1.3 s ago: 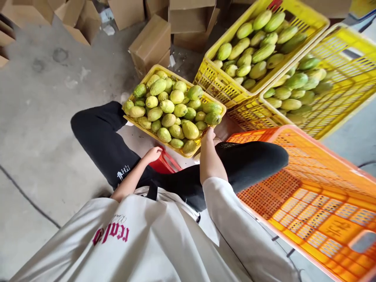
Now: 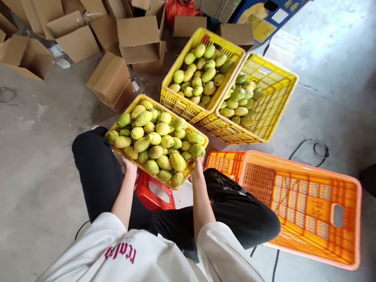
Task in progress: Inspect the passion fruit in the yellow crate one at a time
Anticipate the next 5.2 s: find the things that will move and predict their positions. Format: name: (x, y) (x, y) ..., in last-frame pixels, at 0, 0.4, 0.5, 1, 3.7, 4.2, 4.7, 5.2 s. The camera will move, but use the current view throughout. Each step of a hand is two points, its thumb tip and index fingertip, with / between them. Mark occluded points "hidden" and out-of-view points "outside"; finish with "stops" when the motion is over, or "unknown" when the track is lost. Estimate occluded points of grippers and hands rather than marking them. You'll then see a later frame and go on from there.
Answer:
yellow crate full of fruit: (156, 142) (174, 142) (175, 139) (176, 137) (186, 137) (192, 139) (192, 141) (187, 148)
right hand: (191, 151)/(197, 156) (208, 153)/(214, 158) (208, 154)/(213, 158) (207, 161)/(209, 163) (213, 154)/(212, 157) (222, 163)/(216, 164) (224, 163)/(220, 162) (220, 171)/(217, 174)

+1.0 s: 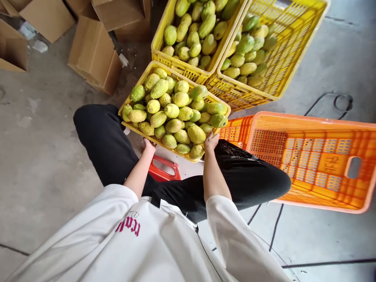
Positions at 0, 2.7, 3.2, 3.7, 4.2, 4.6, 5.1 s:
yellow crate full of fruit: (174, 112) (186, 110) (192, 110) (192, 115) (186, 120) stops
left hand: (146, 132)/(155, 132) (138, 78)/(147, 94) (146, 83)/(155, 98) unknown
right hand: (210, 134)/(212, 134) (216, 125)/(215, 129) (226, 133)/(220, 135) (228, 132)/(223, 133) (224, 141)/(221, 144) (214, 129)/(211, 133) (202, 127)/(196, 131)

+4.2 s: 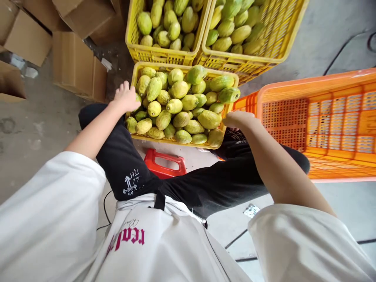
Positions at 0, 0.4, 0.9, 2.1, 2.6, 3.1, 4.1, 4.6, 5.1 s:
large light green passion fruit: (154, 89) (154, 89) (154, 89) (128, 69) (155, 96) (158, 85) (159, 86) (153, 93) (150, 89)
small dark green passion fruit: hidden hidden hidden (132, 106) (215, 99) (209, 90) (206, 96) stops
left hand: (147, 109)/(138, 89) (152, 118)/(142, 96) (145, 113)/(137, 94) (143, 48)/(138, 57) (150, 72)/(162, 81) (148, 69)/(162, 72) (151, 64)/(160, 70) (147, 74)/(156, 75) (142, 74)/(146, 71)
right hand: (226, 123)/(224, 128) (211, 113)/(208, 118) (198, 114)/(192, 120) (143, 116)/(145, 105) (206, 81)/(204, 87) (204, 66)/(199, 83) (202, 68)/(197, 85) (207, 73)/(200, 84) (202, 76)/(205, 82)

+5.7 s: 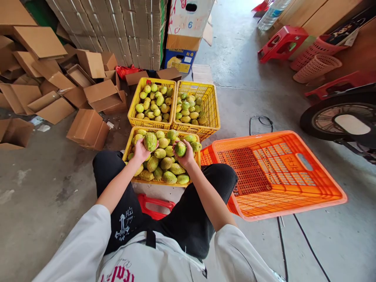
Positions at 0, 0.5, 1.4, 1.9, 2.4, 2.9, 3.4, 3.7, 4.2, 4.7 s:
right hand: (178, 134)/(179, 141) (176, 139)/(180, 141) (178, 136)/(178, 141) (178, 137)/(178, 141) (173, 140)/(177, 143) (174, 138)/(177, 142) (175, 139)/(176, 144) (174, 137)/(176, 144) (172, 140)/(176, 145) unknown

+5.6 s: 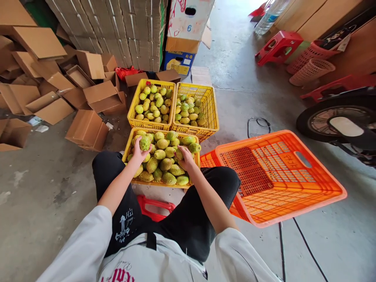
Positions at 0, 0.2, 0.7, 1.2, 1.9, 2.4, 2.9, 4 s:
large light green passion fruit: (145, 143) (147, 145) (148, 141) (149, 146) (152, 150) stops
small dark green passion fruit: (180, 154) (181, 154) (177, 153) (178, 153) (170, 155) (172, 153) (174, 152) hidden
left hand: (142, 133)/(144, 135) (143, 135)/(144, 135) (143, 134)/(147, 135) (149, 137)/(150, 138) (149, 142)/(153, 143) stops
right hand: (174, 143)/(181, 146) (177, 142)/(181, 147) (175, 139)/(177, 146) (176, 138)/(177, 149) (165, 147)/(170, 149) unknown

